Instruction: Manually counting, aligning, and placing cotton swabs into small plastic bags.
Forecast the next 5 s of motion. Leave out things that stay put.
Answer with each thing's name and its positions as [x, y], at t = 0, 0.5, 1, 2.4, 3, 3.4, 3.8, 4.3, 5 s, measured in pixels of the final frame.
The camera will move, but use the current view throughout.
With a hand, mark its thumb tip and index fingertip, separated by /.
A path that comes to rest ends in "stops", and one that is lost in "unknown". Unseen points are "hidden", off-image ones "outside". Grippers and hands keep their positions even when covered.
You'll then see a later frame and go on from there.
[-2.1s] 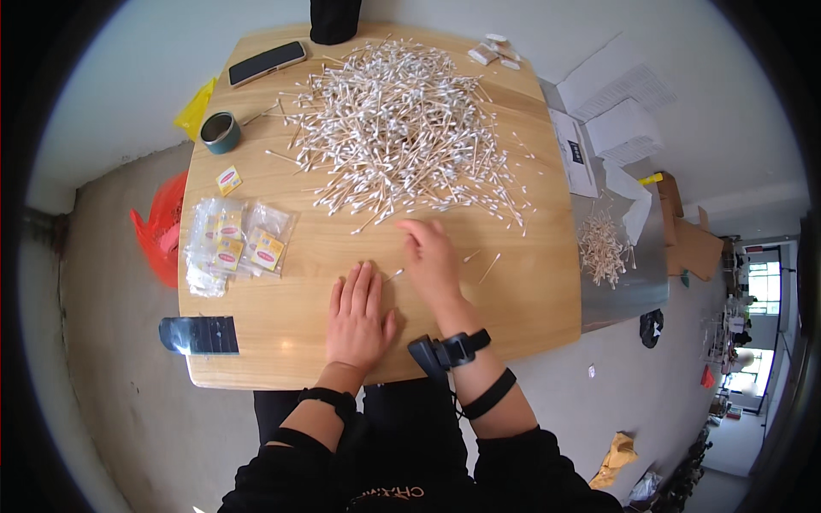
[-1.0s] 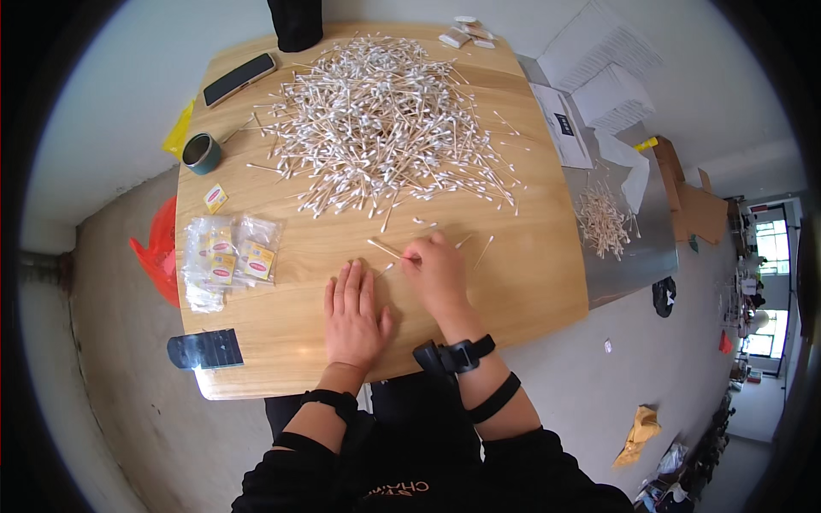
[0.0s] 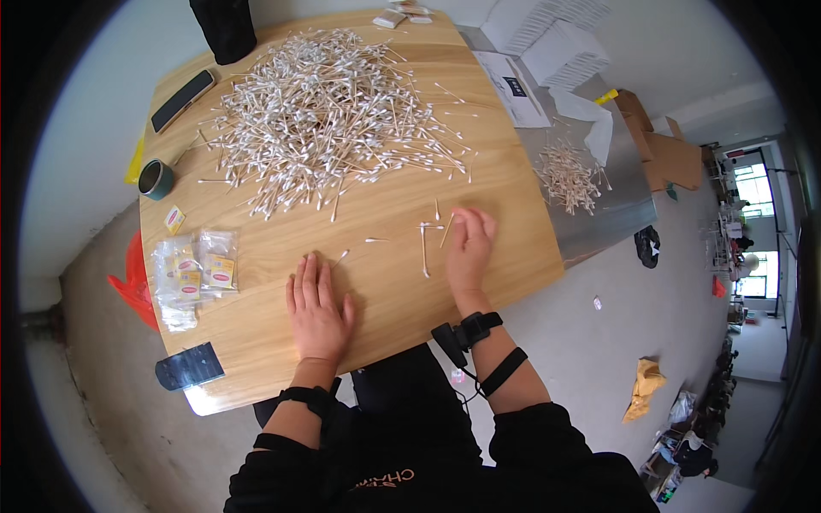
cotton swab: [425, 250] [425, 250] [447, 237] [467, 200] [467, 200] [467, 200] [467, 200] [467, 200] hidden
cotton swab: hidden hidden hidden [366, 233] [367, 233] [367, 233] [391, 217] [444, 215] hidden
cotton swab: hidden hidden hidden [357, 258] [357, 258] [357, 258] [357, 258] [388, 211] hidden
cotton swab: hidden hidden hidden hidden [381, 224] [438, 216] [438, 216] hidden hidden
left hand: [345, 296]/[325, 261] [340, 297]/[322, 262] [341, 298]/[323, 263] [344, 295]/[325, 261] [345, 295]/[336, 289] [344, 297]/[343, 292] [350, 298]/[325, 269] [368, 302]/[336, 257] [362, 305]/[333, 259]
right hand: [452, 221]/[454, 210] [347, 251]/[355, 216] [440, 260]/[443, 253] [388, 244]/[390, 235] [402, 238]/[406, 235] [410, 234]/[412, 218] [408, 236]/[409, 223] [367, 244]/[371, 219] [458, 193]/[457, 187]

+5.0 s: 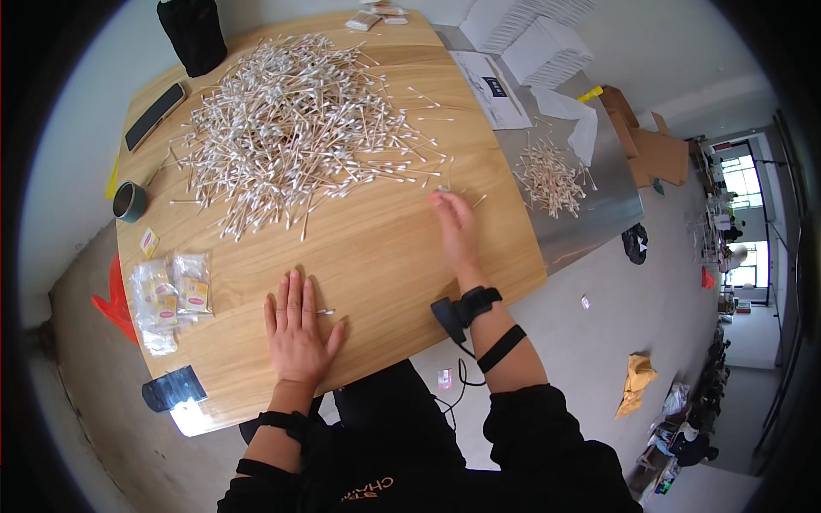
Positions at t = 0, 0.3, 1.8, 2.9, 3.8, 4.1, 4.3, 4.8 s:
cotton swab: hidden hidden [422, 201] [437, 238] [427, 238] [423, 239] [422, 239] [336, 267]
right hand: [434, 202]/[434, 196] [452, 174]/[459, 169] [415, 228]/[433, 211] [435, 237]/[431, 231] [427, 238]/[421, 232] [428, 240]/[418, 232] [430, 241]/[419, 231] [345, 275]/[340, 261]

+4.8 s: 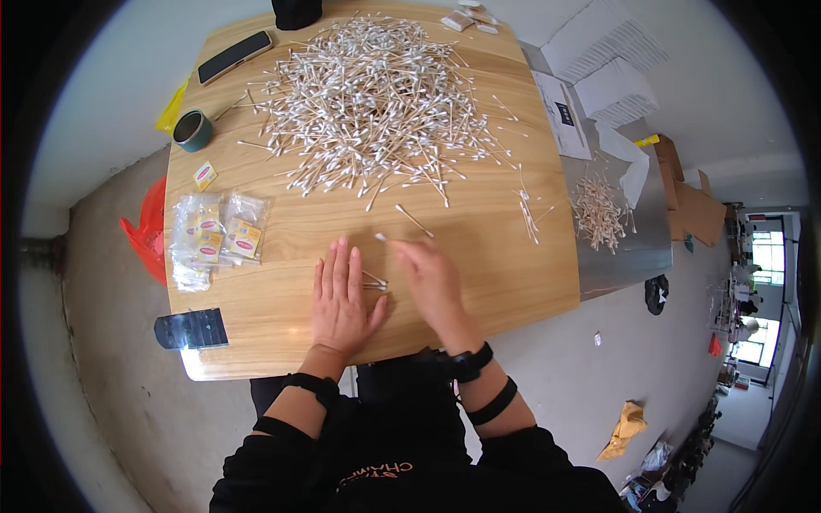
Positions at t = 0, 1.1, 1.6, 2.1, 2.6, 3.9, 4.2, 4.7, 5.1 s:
cotton swab: [414, 221] [440, 233] hidden hidden hidden hidden hidden hidden hidden
cotton swab: hidden hidden hidden [422, 201] [422, 201] [399, 246] hidden hidden hidden
left hand: [382, 297]/[357, 248] [392, 302]/[377, 254] stops
right hand: [403, 255]/[400, 240] [439, 240]/[431, 230] [408, 228]/[415, 213] [466, 211]/[469, 206] [505, 218]/[512, 212] [449, 208]/[454, 206] [417, 220]/[416, 206] [379, 233]/[381, 226] [378, 218]/[387, 209]

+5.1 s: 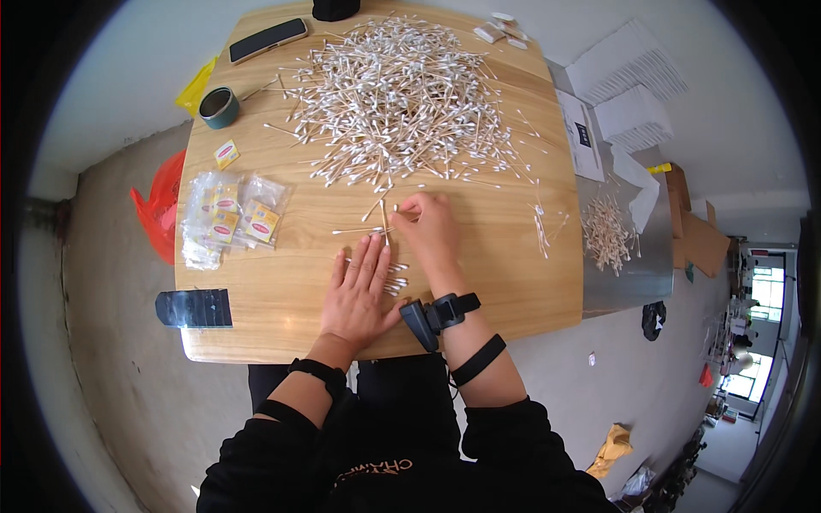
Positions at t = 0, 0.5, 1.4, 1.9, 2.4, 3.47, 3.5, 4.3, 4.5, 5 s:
cotton swab: [375, 205] [375, 205] [375, 205] [375, 205] [375, 205] [384, 238] [382, 238] hidden hidden hidden
right hand: [397, 217]/[408, 209] [491, 208]/[488, 210] [415, 226]/[418, 217] [442, 245]/[449, 242] [402, 257]/[401, 252] [396, 240]/[401, 232] [394, 244]/[400, 237] [399, 252]/[398, 246] [412, 202]/[416, 189] [413, 243]/[413, 237]

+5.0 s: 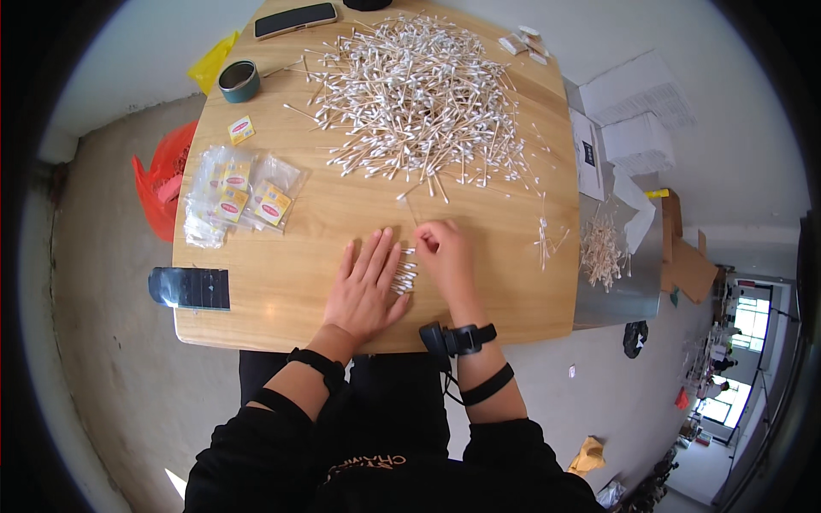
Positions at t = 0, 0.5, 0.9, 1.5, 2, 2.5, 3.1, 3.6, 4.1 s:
row of cotton swabs: [402, 271] [397, 274] [390, 268] [373, 270] [374, 268] [377, 263] [370, 272] [369, 273] [361, 267]
cotton swab: [413, 214] [395, 233] hidden hidden hidden hidden hidden hidden hidden
left hand: [406, 297]/[395, 243] [404, 301]/[393, 243] [394, 298]/[382, 231] [370, 294]/[359, 242] [386, 325]/[362, 264] [383, 319]/[364, 239] [373, 337]/[342, 260] [370, 320]/[359, 250] [369, 308]/[343, 252]
right hand: [417, 240]/[418, 234] [417, 243]/[410, 233] [442, 258]/[437, 238] [420, 259]/[406, 229] [419, 256]/[408, 229] [420, 259]/[407, 233] [423, 255]/[415, 227] [417, 254]/[400, 228] [416, 263]/[410, 233]

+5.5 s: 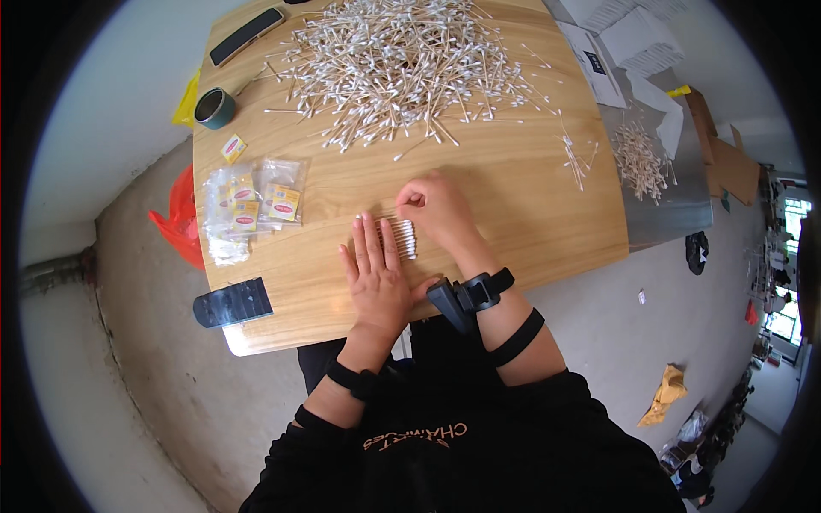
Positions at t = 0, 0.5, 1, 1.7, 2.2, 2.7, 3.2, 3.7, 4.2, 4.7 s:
row of cotton swabs: hidden [400, 238] [368, 254] [325, 275] [295, 270] stops
small clear plastic bag: hidden hidden [279, 212] [290, 199] [282, 242] [301, 295] [295, 297] [289, 316] [308, 314] [308, 309]
cotton swab: [389, 210] [390, 177] stops
right hand: [402, 206]/[403, 196] [422, 204]/[411, 183] [295, 272]/[296, 240] [310, 212]/[305, 195] [310, 237]/[312, 229] [309, 280]/[309, 271] [328, 288]/[308, 288] [323, 301]/[306, 300] [328, 318]/[322, 317] [324, 318]/[324, 313]

